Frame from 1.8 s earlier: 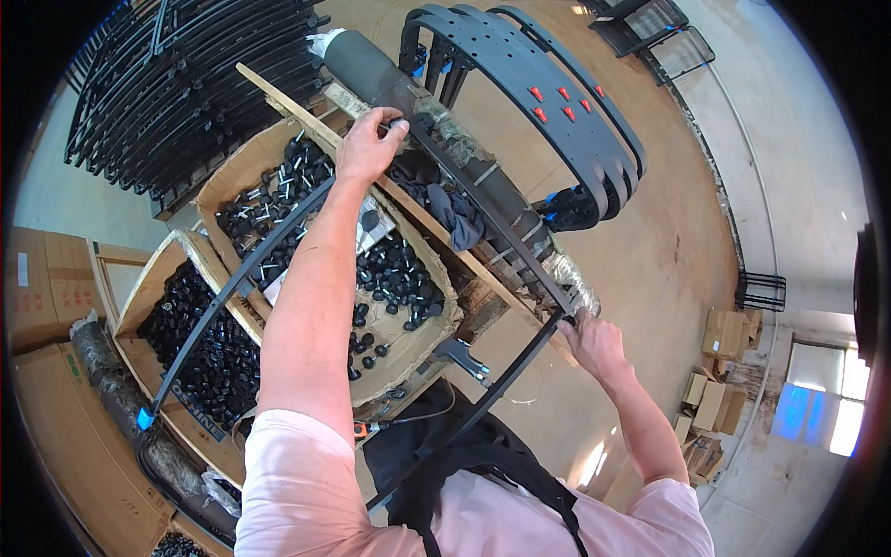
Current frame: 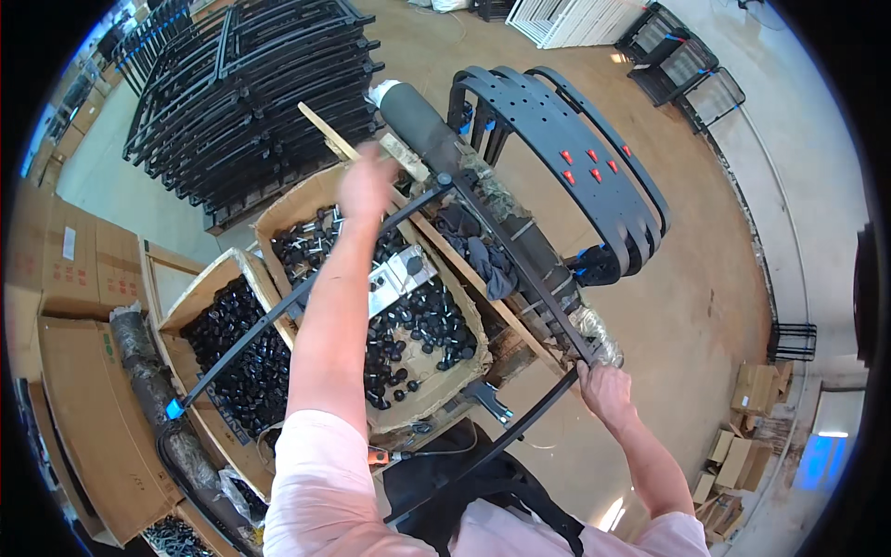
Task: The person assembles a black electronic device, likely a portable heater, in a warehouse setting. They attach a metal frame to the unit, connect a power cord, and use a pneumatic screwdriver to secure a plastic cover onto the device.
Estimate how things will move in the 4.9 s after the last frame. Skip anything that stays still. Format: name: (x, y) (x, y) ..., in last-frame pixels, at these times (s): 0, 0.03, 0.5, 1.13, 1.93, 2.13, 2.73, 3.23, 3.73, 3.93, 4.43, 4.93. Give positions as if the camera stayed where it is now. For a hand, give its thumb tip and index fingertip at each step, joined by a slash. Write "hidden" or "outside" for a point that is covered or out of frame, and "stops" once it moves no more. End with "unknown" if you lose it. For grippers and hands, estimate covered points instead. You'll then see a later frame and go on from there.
black knob bolt: hidden hidden hidden hidden hidden hidden hidden (351, 328) (375, 435) (361, 448) (341, 491) (368, 499)
black knob bolt: hidden hidden hidden hidden hidden hidden hidden (361, 320) (369, 424) (363, 415) (293, 312) (263, 302)
left hand: (403, 177)/(375, 151) (362, 169)/(337, 157) (386, 173)/(365, 154) (446, 192)/(438, 165) (394, 258)/(392, 256) (385, 253)/(388, 242) (381, 243)/(377, 235) (359, 331)/(352, 321) (371, 441)/(363, 428) (360, 455)/(351, 447) (348, 502)/(337, 476) (369, 511)/(357, 491)
right hand: (581, 364)/(596, 376) (579, 361)/(594, 373) (577, 365)/(593, 379) (579, 377)/(596, 365) (579, 378)/(596, 366) (580, 375)/(597, 362) (580, 376)/(596, 366) (537, 364)/(544, 344) (366, 426)/(368, 411) (361, 413)/(361, 401) (297, 320)/(295, 303) (276, 304)/(258, 305)

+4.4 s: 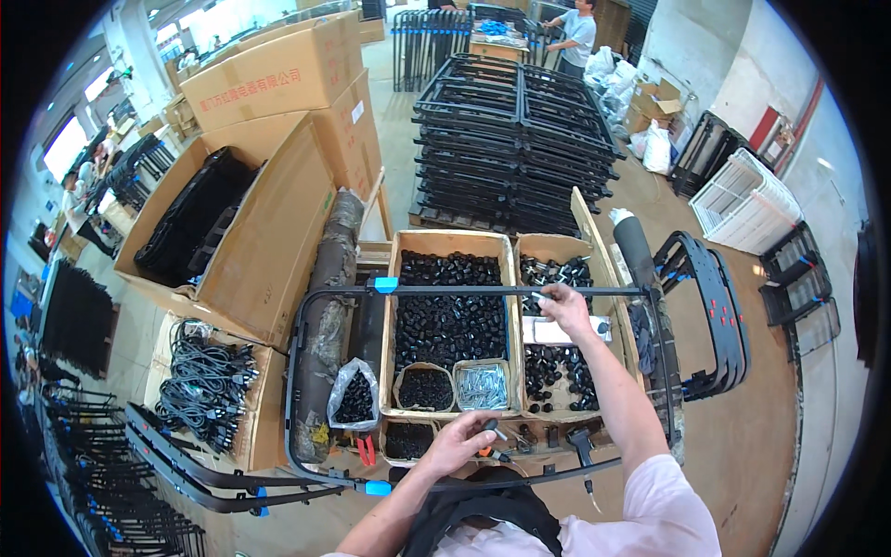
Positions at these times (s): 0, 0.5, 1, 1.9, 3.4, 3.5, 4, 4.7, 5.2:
black knob bolt: (491, 426) (492, 451) (487, 464) (520, 487) (527, 476) (529, 476) (539, 475) (540, 478) (531, 478)
black knob bolt: (540, 297) (517, 279) (510, 273) (501, 269) hidden hidden (524, 284) (518, 276) (516, 277)
left hand: (494, 436)/(496, 414) (487, 460)/(485, 443) (492, 472)/(487, 456) (522, 498)/(525, 480) (533, 482)/(535, 467) (529, 482)/(535, 466) (543, 484)/(544, 469) (543, 481)/(544, 469) (534, 489)/(534, 468)
right hand: (542, 302)/(542, 294) (526, 286)/(509, 278) (504, 278)/(509, 275) (498, 276)/(500, 268) (505, 272)/(519, 264) (504, 270)/(520, 262) (528, 280)/(529, 270) (527, 269)/(527, 267) (524, 268)/(526, 266)

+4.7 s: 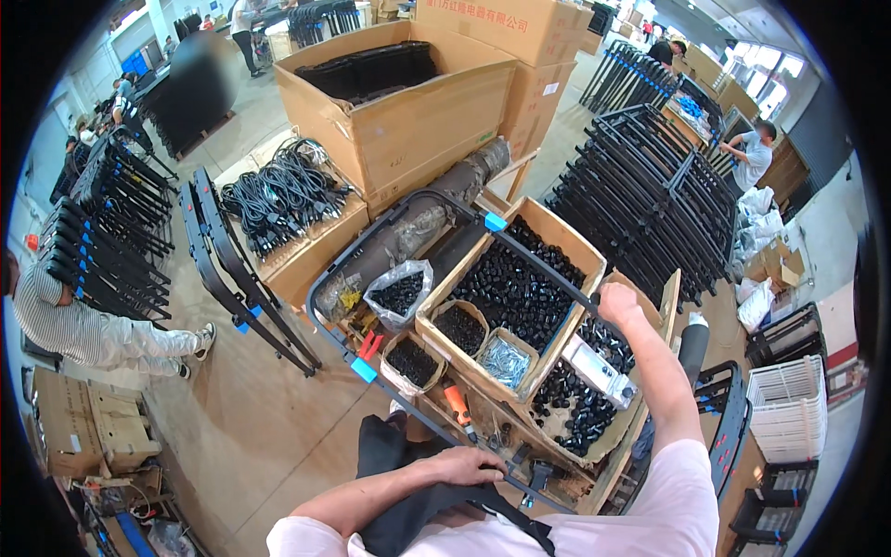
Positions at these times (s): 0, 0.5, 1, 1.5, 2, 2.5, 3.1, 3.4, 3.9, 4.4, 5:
black power cord: hidden hidden hidden hidden hidden (290, 192) (273, 151) (236, 105) (398, 353) (433, 378) (442, 380)
left hand: (496, 474)/(503, 466) (483, 476)/(496, 460) (497, 474)/(502, 468) (486, 473)/(500, 462) (450, 384)/(457, 357) (295, 191)/(286, 195) (284, 152)/(284, 156) (251, 118)/(256, 117) (396, 371)/(397, 375) (423, 396)/(413, 386) (426, 397)/(418, 389)
right hand: (606, 298)/(606, 297) (604, 295)/(606, 296) (601, 303)/(603, 301) (584, 299)/(595, 296) (538, 387)/(537, 373) (507, 471)/(518, 470) (519, 475)/(526, 464) (494, 466)/(519, 472) (490, 458)/(512, 449) (498, 466)/(528, 449) (500, 460)/(521, 450)

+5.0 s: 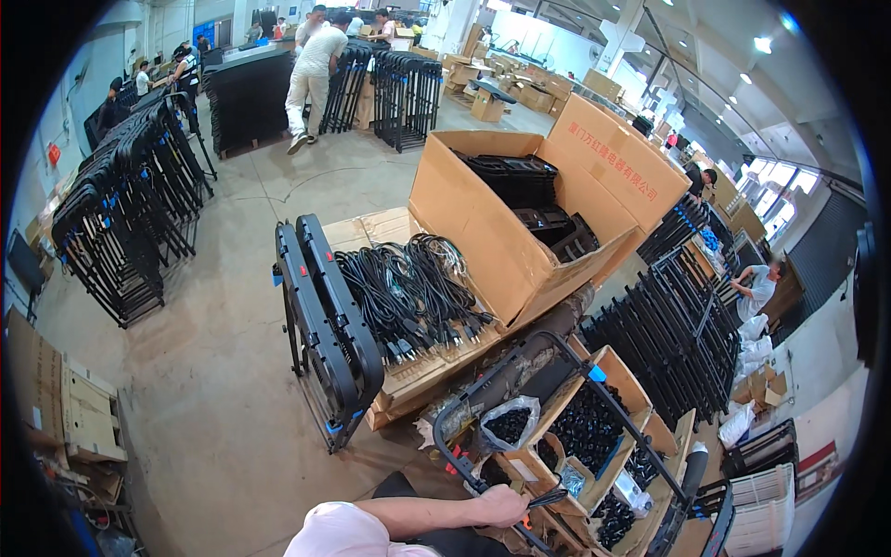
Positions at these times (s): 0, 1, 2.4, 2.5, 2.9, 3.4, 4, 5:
right hand: outside/(582, 550) outside/(583, 552) outside outside outside outside outside (570, 555)/(585, 551)

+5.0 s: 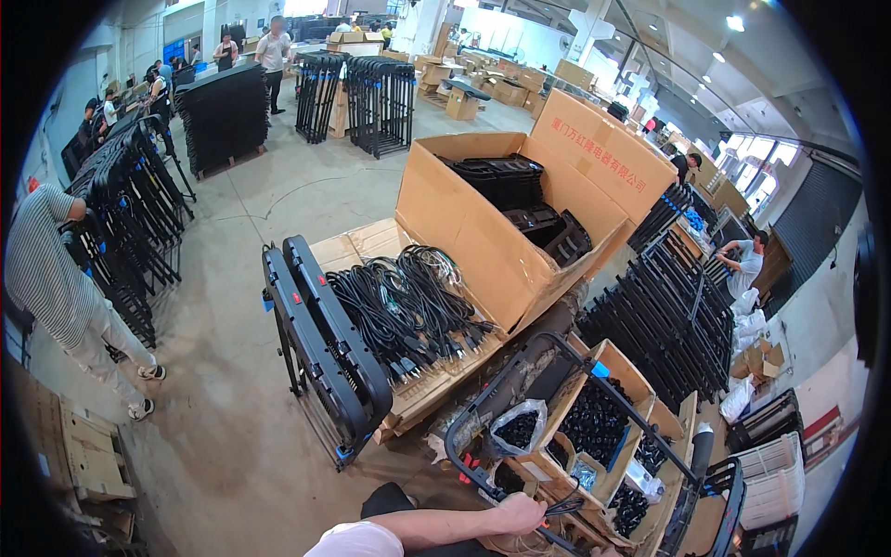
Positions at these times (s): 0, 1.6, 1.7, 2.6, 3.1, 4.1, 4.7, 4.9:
black power cord: (555, 508) (561, 502) (562, 503) (544, 523) (561, 514) (511, 515) (494, 522) (488, 521)
left hand: (541, 520)/(532, 513) (543, 516)/(535, 508) (543, 516)/(535, 508) (538, 547)/(529, 555) (540, 548)/(527, 552) (503, 473)/(491, 470) (482, 487)/(494, 486) (474, 486)/(488, 484)
right hand: (591, 549)/(605, 543) (585, 554)/(602, 547) (586, 553)/(602, 547) (586, 485)/(576, 491) (640, 437)/(632, 442) (521, 536)/(519, 523) (505, 539)/(498, 529) (494, 538)/(480, 535)

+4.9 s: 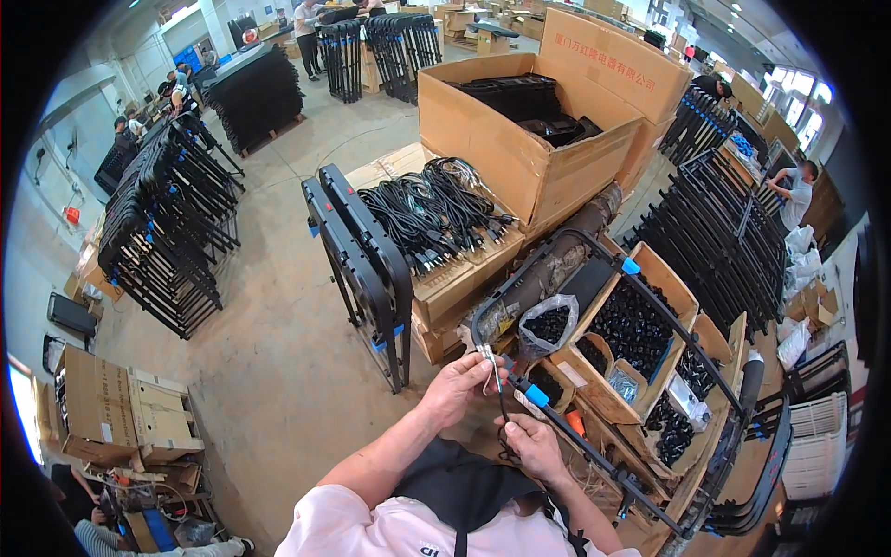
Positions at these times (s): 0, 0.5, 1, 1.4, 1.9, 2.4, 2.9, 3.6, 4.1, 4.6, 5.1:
black power cord: (503, 405) (487, 411) (486, 399) (482, 398) (480, 398) (479, 395) (476, 392) (475, 385) (475, 381) (472, 383) (468, 379)
left hand: (484, 360)/(501, 362) (476, 370)/(491, 377) (485, 378)/(488, 387) (477, 377)/(480, 380) (482, 375)/(479, 376) (488, 376)/(484, 381) (488, 375)/(484, 384) (484, 369)/(481, 380) (481, 365)/(479, 373) (467, 406)/(470, 409) (449, 390)/(450, 401)
right hand: (509, 427)/(498, 425) (497, 429)/(490, 425) (482, 411)/(488, 395) (489, 400)/(495, 385) (481, 403)/(482, 399) (477, 395)/(471, 404) (473, 390)/(465, 398) (478, 386)/(472, 387) (478, 379)/(469, 385) (486, 371)/(477, 371) (500, 349)/(500, 362)

